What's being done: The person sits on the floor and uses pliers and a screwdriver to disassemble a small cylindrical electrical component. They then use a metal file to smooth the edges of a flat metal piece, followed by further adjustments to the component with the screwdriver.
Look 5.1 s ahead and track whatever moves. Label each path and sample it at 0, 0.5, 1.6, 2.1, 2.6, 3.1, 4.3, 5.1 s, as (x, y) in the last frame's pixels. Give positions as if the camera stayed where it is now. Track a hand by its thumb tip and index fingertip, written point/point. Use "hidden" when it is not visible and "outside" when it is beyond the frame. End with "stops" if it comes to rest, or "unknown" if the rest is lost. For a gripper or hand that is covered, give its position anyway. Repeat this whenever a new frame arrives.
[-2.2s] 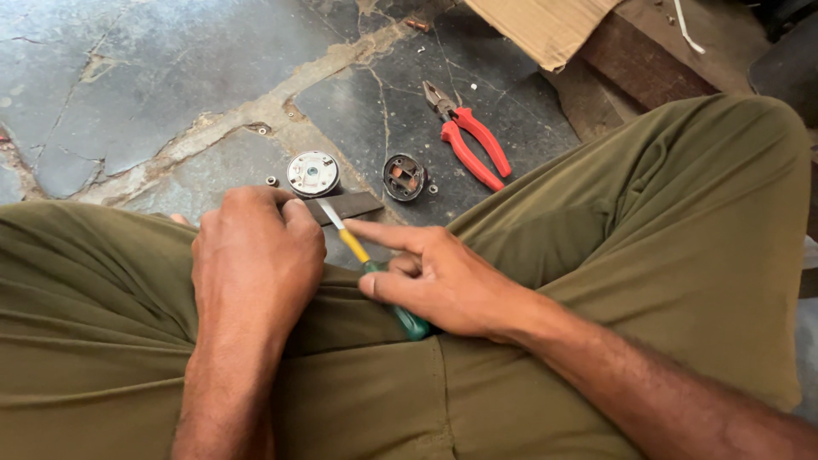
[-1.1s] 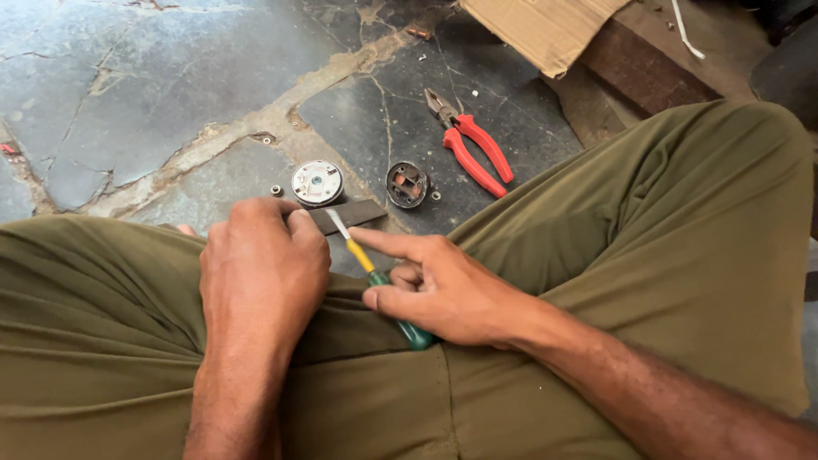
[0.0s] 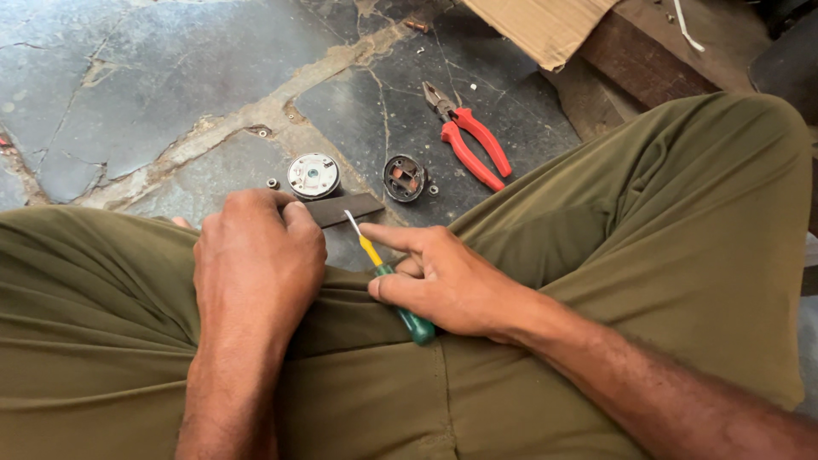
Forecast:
green and yellow screwdriver: (385, 272) (381, 274) (385, 277) (384, 279) (388, 274) (381, 275) (402, 210) (381, 239)
left hand: (290, 204)/(298, 213) (290, 206)/(300, 215) (292, 207)/(298, 215) (292, 209)/(299, 219) (291, 205)/(298, 213) (291, 207)/(297, 218) (293, 209)/(305, 224) (291, 209)/(309, 225)
right hand: (374, 295)/(352, 229) (375, 288)/(352, 232) (379, 290)/(358, 238) (378, 294)/(353, 240) (378, 289)/(349, 239) (376, 293)/(347, 238) (435, 210)/(372, 203) (398, 240)/(355, 207)

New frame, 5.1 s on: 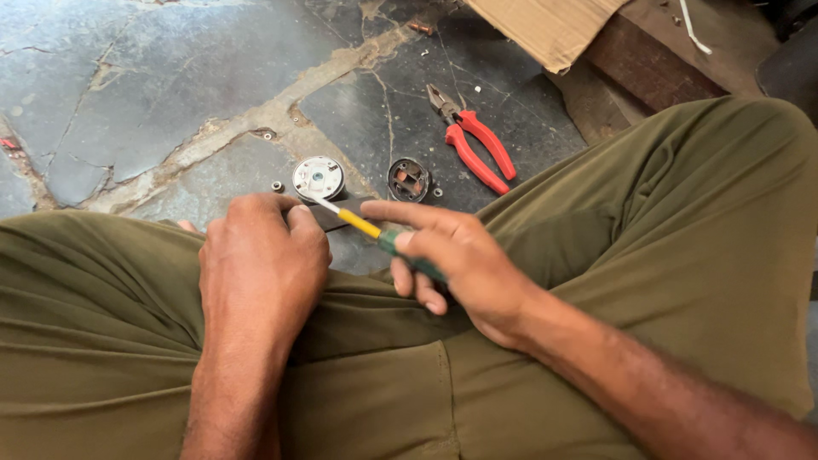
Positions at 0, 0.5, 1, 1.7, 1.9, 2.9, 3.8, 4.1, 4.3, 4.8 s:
green and yellow screwdriver: (386, 239) (387, 257) (381, 243) (353, 150) (377, 128) (353, 141) (369, 169) (374, 178) (404, 190) (418, 242)
left hand: (296, 209)/(313, 225) (295, 209)/(310, 228) (293, 210)/(307, 225) (301, 210)/(313, 218) (297, 211)/(312, 214) (299, 206)/(313, 204) (298, 213)/(306, 220) (297, 211)/(305, 219) (299, 212)/(307, 216) (301, 210)/(303, 212)
right hand: (403, 240)/(360, 207) (394, 275)/(358, 228) (382, 263)/(369, 225) (329, 151)/(344, 104) (357, 104)/(369, 51) (370, 23)/(370, 105) (350, 25)/(382, 154) (386, 74)/(399, 155) (413, 132)/(383, 168) (406, 250)/(383, 216)

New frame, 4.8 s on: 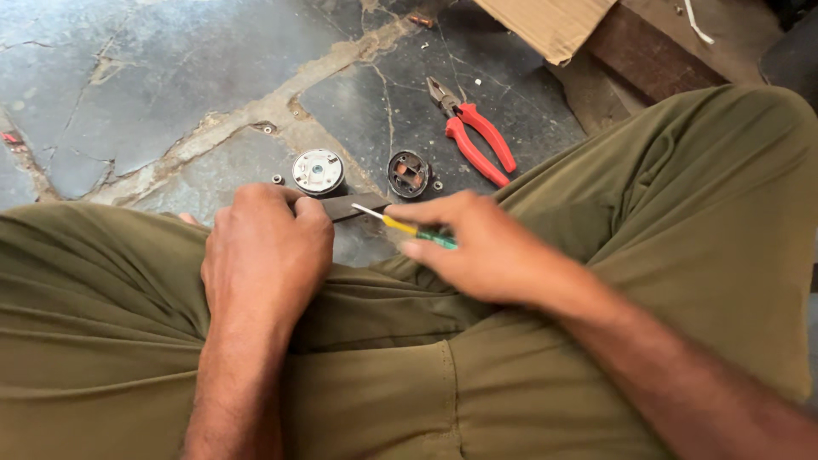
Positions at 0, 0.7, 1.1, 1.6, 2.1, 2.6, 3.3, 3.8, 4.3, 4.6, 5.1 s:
green and yellow screwdriver: (417, 233) (378, 223) (389, 214) (371, 265) (409, 204) (414, 200) (418, 187) (429, 169) (519, 74) (472, 79) (423, 190)
flat metal file: (344, 207) (342, 204) (340, 202) (338, 199) (340, 200) (345, 205) (382, 183) (388, 181) (393, 197) stops
left hand: (300, 201)/(302, 204) (299, 201)/(299, 199) (303, 196)/(300, 195) (297, 193)/(295, 198) (297, 194)/(297, 190) (303, 189)/(304, 202) (344, 223)/(335, 212) (384, 243)/(376, 243) (407, 292)/(390, 299) (420, 301)/(381, 300) (357, 217)/(355, 205)
right hand: (405, 240)/(382, 207) (392, 240)/(361, 207) (396, 220)/(381, 199) (388, 251)/(363, 229) (393, 215)/(382, 191) (407, 208)/(399, 176) (409, 200)/(407, 168) (414, 186)/(409, 151) (513, 119)/(493, 63) (474, 117)/(449, 55) (454, 206)/(422, 181)

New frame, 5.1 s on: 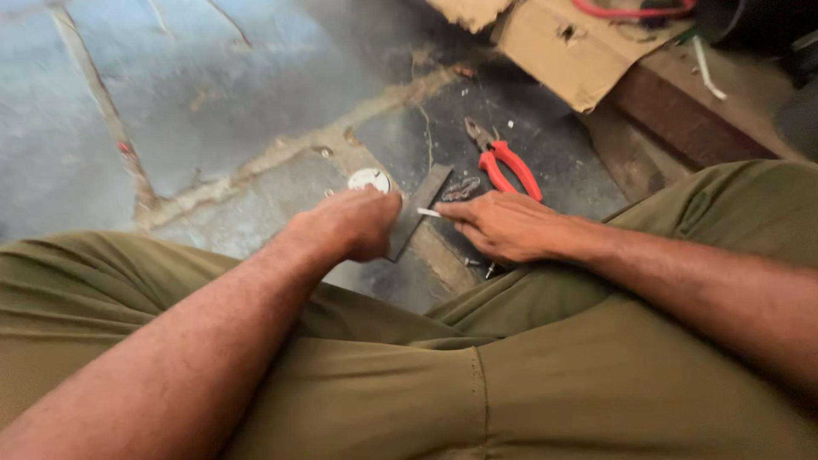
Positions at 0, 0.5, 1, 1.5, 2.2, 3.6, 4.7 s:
green and yellow screwdriver: (437, 215) hidden hidden hidden hidden (385, 238) hidden
flat metal file: (417, 212) (401, 202) (394, 209) stops
left hand: (379, 235)/(377, 225) (365, 242)/(410, 167) (361, 243)/(395, 183) (342, 215)/(352, 184) (364, 260)/(407, 181) stops
right hand: (465, 229)/(437, 207) (442, 237)/(406, 218) (430, 236)/(401, 222) (436, 230)/(405, 214) (435, 232)/(398, 213) (430, 239)/(396, 221) (433, 234)/(403, 217)

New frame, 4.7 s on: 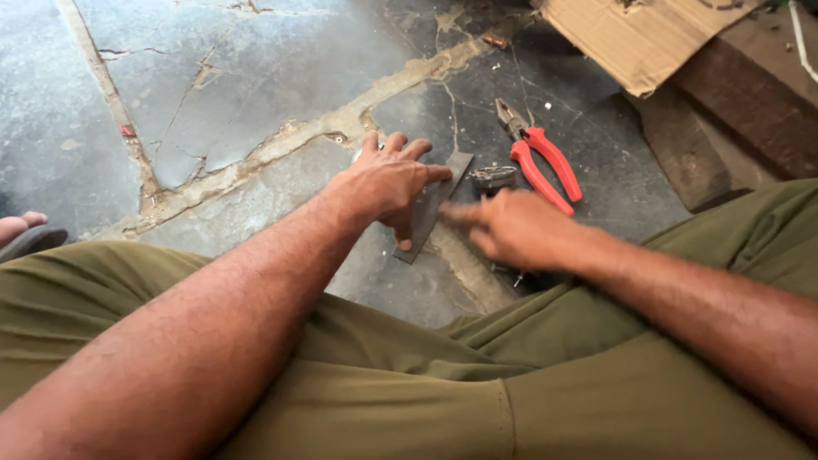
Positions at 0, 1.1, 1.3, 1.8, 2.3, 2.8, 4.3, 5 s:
green and yellow screwdriver: hidden (471, 218) (483, 199) (469, 211) (469, 212) (468, 207) (470, 205) (456, 225)
right hand: (476, 232)/(443, 211) (488, 210)/(461, 206) (488, 202)/(459, 201) (476, 229)/(453, 198) (474, 222)/(461, 207) (473, 221)/(451, 194) (472, 219)/(451, 191) (465, 231)/(436, 210)

